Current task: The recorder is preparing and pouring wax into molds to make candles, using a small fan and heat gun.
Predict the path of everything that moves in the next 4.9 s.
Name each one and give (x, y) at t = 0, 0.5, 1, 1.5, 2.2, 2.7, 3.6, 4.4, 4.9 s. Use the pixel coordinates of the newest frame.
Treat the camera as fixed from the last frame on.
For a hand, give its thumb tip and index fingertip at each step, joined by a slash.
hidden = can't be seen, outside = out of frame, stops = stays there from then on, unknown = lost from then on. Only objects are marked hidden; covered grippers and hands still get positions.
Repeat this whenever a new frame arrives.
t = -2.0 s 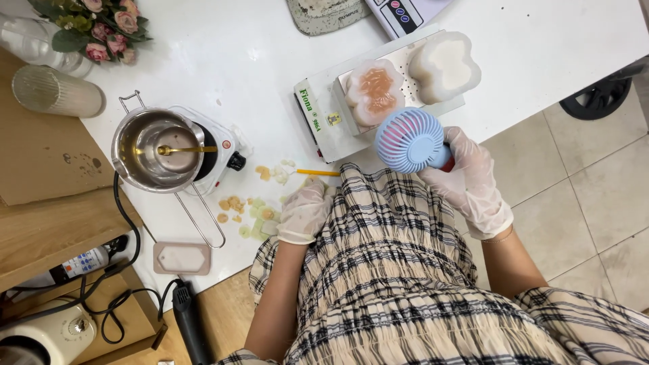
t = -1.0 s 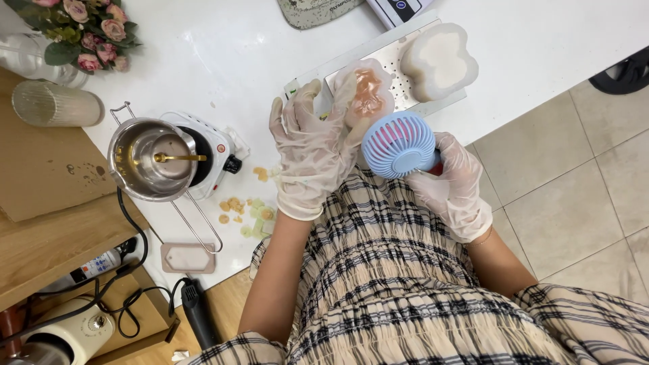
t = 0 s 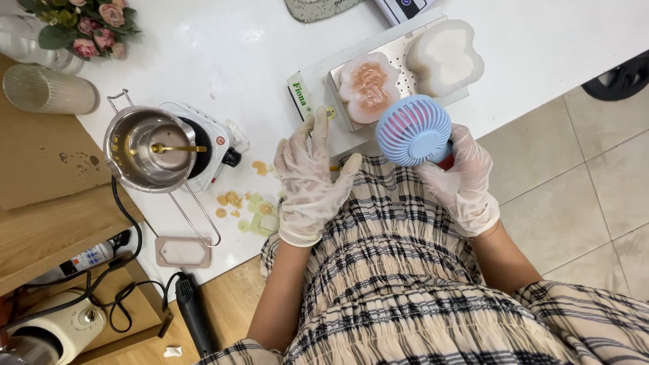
blue handheld fan: (417, 135) (415, 131) (413, 148) (415, 142) (430, 132) (438, 125) (439, 45) (423, 49) (412, 57)
left hand: (360, 160)/(317, 110) (370, 167)/(337, 120) (385, 175)/(357, 131) (374, 169)/(356, 124) stops
right hand: (414, 153)/(436, 130) (417, 155)/(437, 127) (410, 171)/(432, 145) (410, 166)/(436, 138) (415, 156)/(440, 140) (419, 149)/(446, 132) (433, 89)/(443, 77) (420, 92)/(437, 68) (416, 99)/(438, 69)

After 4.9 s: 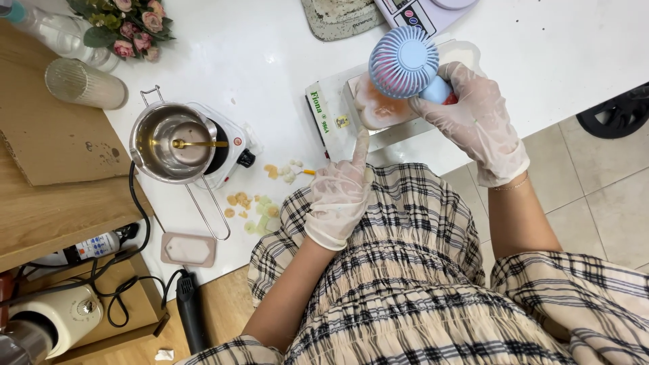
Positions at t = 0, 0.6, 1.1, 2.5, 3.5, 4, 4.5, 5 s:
blue handheld fan: (410, 68) (404, 76) (432, 74) (449, 84) (457, 88) (449, 86) stops
pink rectangular silicone mold: (188, 249) (188, 249) (188, 249) (192, 260) (278, 233) (292, 221) (296, 235) (296, 237)
white hexagonal wax tablet: (188, 249) (188, 249) (188, 249) (192, 260) (278, 233) (292, 221) (296, 234) (296, 235)
left hand: (370, 174)/(360, 130) (370, 171)/(363, 129) (355, 197)/(335, 162) (225, 245)/(198, 263) (284, 230)/(284, 221) (303, 221)/(291, 204) (302, 218)/(297, 205) (303, 214)/(300, 204)
right hand: (413, 103)/(433, 79) (413, 112)/(432, 81) (429, 112)/(454, 89) (449, 121)/(457, 107) (443, 127)/(462, 110) (432, 121)/(459, 111) (437, 118)/(458, 101) (438, 117)/(464, 100)

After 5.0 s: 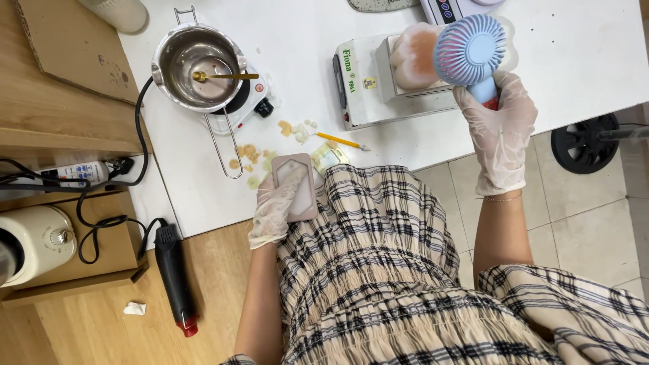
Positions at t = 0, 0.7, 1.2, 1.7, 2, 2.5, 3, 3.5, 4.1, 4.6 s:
blue handheld fan: (472, 58) (460, 76) (474, 80) (447, 143) (443, 159) (445, 154) (444, 145) (425, 136) (436, 143) (436, 143)
pink rectangular silicone mold: (295, 188) (287, 178) (276, 186) (258, 192) (267, 188) (314, 179) (334, 188) (329, 182) (318, 165) (330, 171)
white hexagonal wax tablet: (295, 186) (284, 174) (275, 183) (257, 191) (266, 186) (313, 178) (334, 187) (329, 182) (317, 164) (334, 172)
left hand: (302, 172)/(298, 164) (293, 163)/(282, 158) (291, 179)/(265, 171) (270, 184)/(251, 181) (272, 180)/(258, 177) (309, 178)/(298, 166) (328, 190)/(318, 172) (324, 187)/(322, 176) (320, 154)/(310, 141) (309, 148)/(324, 138)
right hand: (456, 88)/(481, 78) (444, 104)/(463, 94) (450, 116)/(473, 100) (431, 168)/(432, 162) (435, 176)/(427, 177) (440, 162)/(425, 164) (431, 150)/(418, 150) (410, 140)/(414, 168) (345, 150)/(344, 128) (362, 142)/(354, 124)

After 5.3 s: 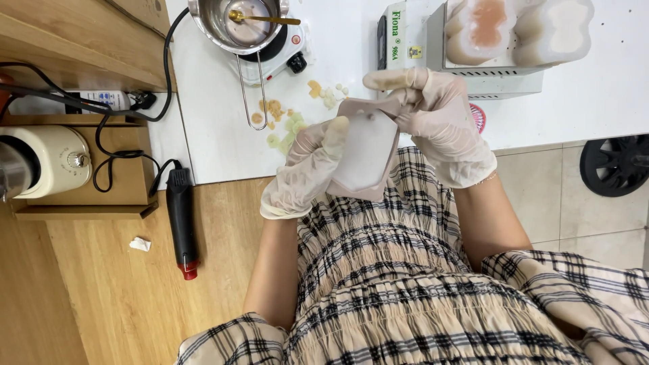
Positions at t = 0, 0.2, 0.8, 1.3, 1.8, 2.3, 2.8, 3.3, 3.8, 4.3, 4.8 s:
pink rectangular silicone mold: (363, 149) (360, 156) (367, 155) (369, 149) (343, 103) (352, 107) (357, 90) (397, 109) (413, 136) (411, 104) (315, 144)
white hexagonal wax tablet: (364, 150) (361, 158) (369, 156) (368, 143) (345, 104) (354, 106) (303, 116) outside outside outside outside
left hand: (343, 131)/(346, 133) (328, 138)/(339, 143) (349, 121)/(359, 122) (343, 112)/(358, 112) (307, 91)/(308, 86) (298, 110)/(329, 101) (309, 122)/(285, 102) outside outside outside (300, 149)/(304, 150)
right hand: (403, 123)/(379, 77) (395, 131)/(378, 102) (391, 134)/(374, 119) (388, 122)/(367, 110) (382, 125)/(375, 125) (394, 114)/(387, 112) (399, 100)/(390, 98) (432, 124)/(424, 122) (438, 151)/(431, 145) (444, 111)/(432, 111) (334, 100)/(324, 103)

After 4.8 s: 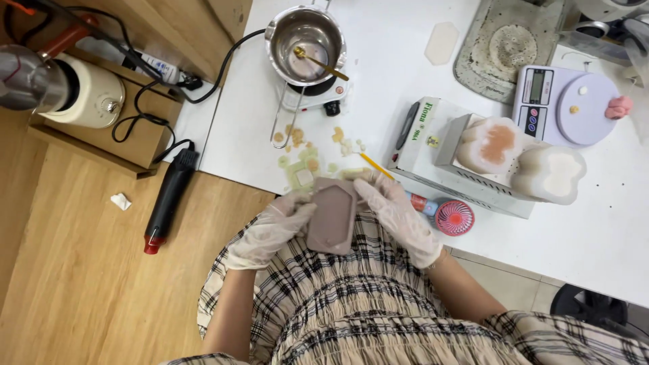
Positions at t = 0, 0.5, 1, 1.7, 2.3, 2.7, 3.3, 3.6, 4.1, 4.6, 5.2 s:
pink rectangular silicone mold: (332, 216) (231, 159) (210, 158) stops
steel melting pot with wire handle: (305, 46) (305, 46) (301, 63) (232, 112) (196, 148) (204, 149) (203, 146) (201, 147) stops
gold stirring spoon: (320, 64) (320, 64) (302, 63) (270, 101) (244, 133) (252, 136) (264, 140) (263, 144) stops
left hand: (313, 208)/(316, 210) (223, 159)/(220, 165) (279, 107)/(299, 127) (237, 174)/(244, 189) (217, 208)/(225, 213) (217, 209)/(226, 207) (212, 206)/(220, 205) (211, 206)/(218, 208) (206, 205)/(215, 209) (206, 202)/(210, 209) (202, 202)/(209, 206)
right hand: (362, 183)/(352, 179) (325, 78)/(343, 73) (312, 65)/(318, 56) (299, 112)/(293, 102) (271, 148)/(272, 140) (280, 153)/(282, 146) (292, 163)/(290, 156) stops

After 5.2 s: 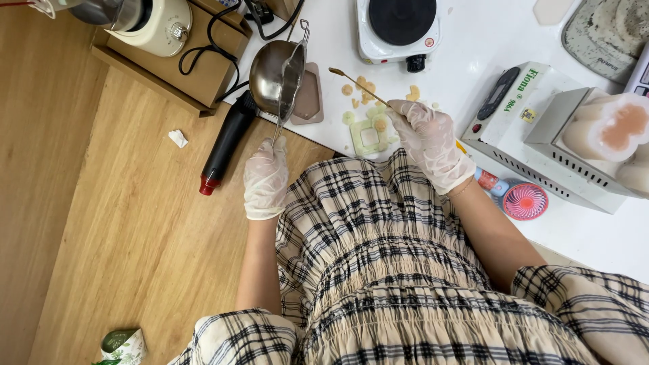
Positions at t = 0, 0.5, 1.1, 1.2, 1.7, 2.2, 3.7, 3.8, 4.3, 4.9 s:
steel melting pot with wire handle: (277, 78) (278, 76) (280, 73) (281, 73) (281, 71) (281, 68) (283, 66) (283, 66) stops
gold stirring spoon: (361, 87) (358, 93) (357, 95) (358, 95) (357, 93) (358, 94) (332, 61) (330, 69) (318, 83) (328, 80)
right hand: (390, 114)/(393, 106) (386, 121)/(388, 110) (383, 123)/(385, 113) (384, 123)/(385, 114) (384, 123)/(385, 112) (385, 122)/(386, 113) (355, 74)/(359, 66) (357, 84)/(359, 76) (353, 85)/(348, 77) (371, 85)/(351, 70)

